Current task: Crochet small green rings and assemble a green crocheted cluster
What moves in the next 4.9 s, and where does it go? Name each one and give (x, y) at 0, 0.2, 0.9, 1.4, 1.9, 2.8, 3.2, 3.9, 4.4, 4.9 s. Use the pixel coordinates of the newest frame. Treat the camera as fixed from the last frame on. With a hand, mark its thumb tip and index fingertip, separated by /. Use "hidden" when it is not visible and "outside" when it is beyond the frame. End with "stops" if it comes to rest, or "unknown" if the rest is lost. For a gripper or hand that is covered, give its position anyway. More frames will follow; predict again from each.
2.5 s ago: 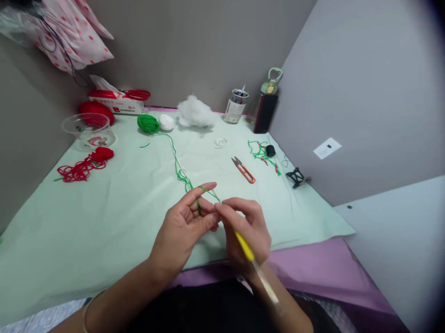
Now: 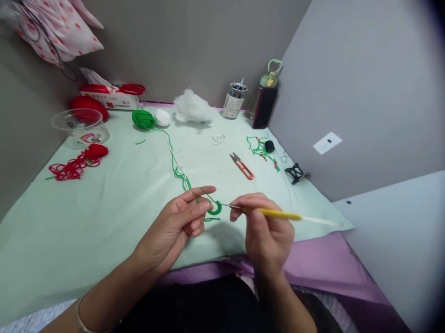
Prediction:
yellow-handled crochet hook: (270, 213) (254, 235) (265, 200) (273, 211) (272, 200) (255, 190) (273, 179) (266, 177) (241, 226) (244, 215)
small green crocheted ring: (215, 208) (220, 212) (221, 215) (218, 208) (217, 205) (212, 209) (217, 184) (222, 185) (217, 182) hidden
green yarn strand: (181, 175) (181, 175) (183, 175) (183, 175) (183, 174) (177, 170) (173, 161) (172, 163) (173, 164) (176, 166)
left hand: (216, 204)/(217, 190) (221, 208)/(217, 185) (221, 207)/(222, 193) (220, 204)/(220, 189) (217, 201)/(221, 189) (219, 200)/(222, 187) (223, 183)/(220, 164) (226, 181)/(226, 164) (221, 179)/(220, 162) (226, 184)/(221, 159)
right hand: (245, 210)/(233, 205) (230, 213)/(220, 206) (252, 201)/(240, 201) (248, 208)/(237, 201) (253, 199)/(242, 196) (244, 188)/(233, 192) (253, 178)/(238, 177) (244, 174)/(231, 172) (228, 195)/(216, 186) (229, 187)/(220, 180)

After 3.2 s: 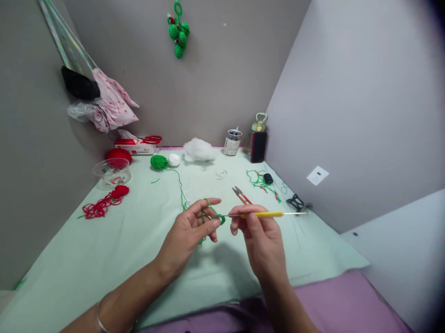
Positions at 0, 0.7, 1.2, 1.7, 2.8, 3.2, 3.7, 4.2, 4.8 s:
yellow-handled crochet hook: (263, 215) (258, 213) (241, 258) (243, 248) (239, 209) (256, 242) (262, 222) (265, 215) (265, 240)
right hand: (247, 214)/(236, 213) (241, 210)/(231, 209) (229, 229)/(219, 222) (230, 222)/(222, 217) (235, 206)/(229, 209) (235, 229)/(225, 222) (244, 221)/(234, 218) (253, 214)/(243, 214) (238, 231)/(228, 224)

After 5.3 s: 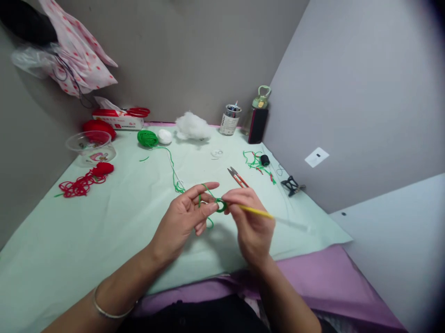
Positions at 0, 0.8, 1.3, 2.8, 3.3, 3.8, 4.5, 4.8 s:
yellow-handled crochet hook: (253, 210) (257, 203) (252, 194) (268, 201) (270, 209) (264, 245) (263, 231) (259, 225)
small green crocheted ring: (220, 205) (218, 207) (209, 212) (215, 214) (214, 212) (213, 212) (219, 214) (219, 216)
left hand: (222, 202)/(220, 185) (220, 203)/(222, 189) (215, 209)/(223, 189) (222, 208)/(224, 197) (220, 205)/(221, 196) (220, 206)/(220, 196) (226, 210)/(225, 192) (224, 213)/(218, 181)
right hand: (232, 203)/(223, 198) (236, 200)/(227, 197) (242, 193)/(233, 196) (254, 198)/(245, 199) (251, 203)/(242, 205) (237, 226)/(227, 216) (237, 214)/(230, 207) (231, 217)/(225, 211)

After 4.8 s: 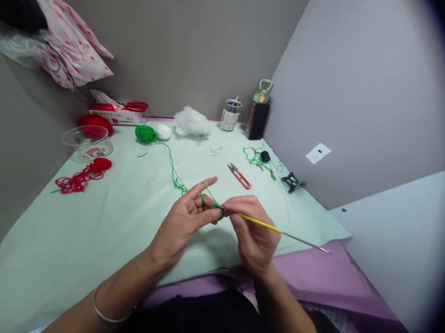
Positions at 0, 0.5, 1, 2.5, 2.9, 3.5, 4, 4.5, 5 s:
yellow-handled crochet hook: (259, 222) (260, 206) (260, 209) (273, 208) (271, 218) (263, 235) (260, 238) (260, 210) (261, 200)
left hand: (224, 209)/(217, 178) (221, 208)/(213, 178) (216, 201)/(217, 186) (218, 204)/(217, 186) (217, 204)/(216, 189) (215, 206)/(214, 191) (218, 204)/(218, 183) (224, 210)/(223, 189) (221, 215)/(226, 187)
right hand: (230, 214)/(224, 207) (235, 203)/(230, 200) (237, 204)/(231, 200) (248, 205)/(238, 203) (243, 211)/(233, 207) (229, 219)/(220, 216) (230, 215)/(222, 210) (236, 205)/(229, 203) (249, 199)/(240, 201)

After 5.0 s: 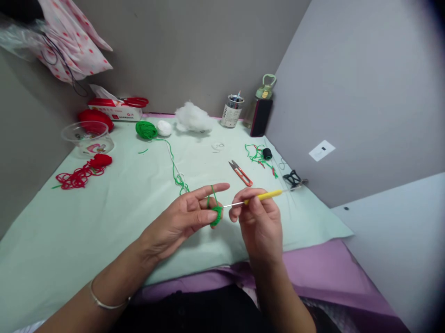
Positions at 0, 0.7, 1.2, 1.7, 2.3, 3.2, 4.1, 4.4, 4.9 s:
yellow-handled crochet hook: (264, 197) (254, 229) (248, 230) (262, 205) (222, 208) (205, 222) (197, 193) (222, 164) (205, 174)
small green crocheted ring: (216, 216) (218, 209) (218, 208) (216, 209) (197, 200) (192, 203) (188, 194) stops
orange thread snips: (241, 174) (241, 174) (241, 174) (241, 174) (241, 174) (212, 180) (208, 182) stops
green yarn strand: (181, 182) (181, 182) (180, 181) (180, 182) (174, 174) (171, 168) (169, 166) (170, 167) (171, 170)
left hand: (223, 212)/(228, 184) (220, 200)/(218, 180) (222, 198)/(215, 173) (221, 198)/(222, 180) (205, 187)/(204, 177) (202, 191)/(204, 169) (194, 183)/(190, 165) (195, 187)/(191, 168) (195, 184)/(195, 185)
right hand: (252, 196)/(242, 198) (225, 210)/(216, 201) (227, 205)/(218, 197) (240, 197)/(233, 194) (218, 193)/(212, 180) (210, 186)/(213, 180) (197, 199)/(198, 206) (211, 170)/(208, 171) (197, 176)/(201, 183)

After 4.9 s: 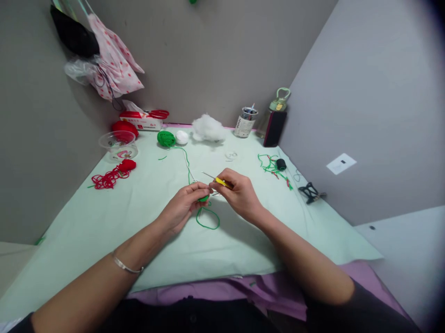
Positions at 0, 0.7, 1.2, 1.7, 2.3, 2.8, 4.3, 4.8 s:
yellow-handled crochet hook: (222, 182) (221, 168) stops
small green crocheted ring: (204, 199) (201, 198) (199, 192) (198, 191) (207, 195) (235, 167) stops
orange thread snips: (218, 192) (218, 192) (225, 182) (216, 186) (217, 181) (243, 162) (232, 177) (232, 177)
green yarn strand: (191, 177) (191, 178) (190, 174) (190, 173) (190, 174) (194, 190) stops
left hand: (213, 191)/(212, 192) (207, 190)/(204, 193) (203, 186)/(201, 182) (201, 184)/(199, 179) (206, 188)/(204, 182) (184, 172)/(196, 174) (204, 180)/(211, 179) (207, 188)/(213, 190)
right hand: (214, 184)/(218, 191) (225, 177)/(224, 170) (227, 179)/(223, 186) (214, 189)/(211, 191) (208, 191)/(216, 188) (235, 164)/(239, 170) unknown

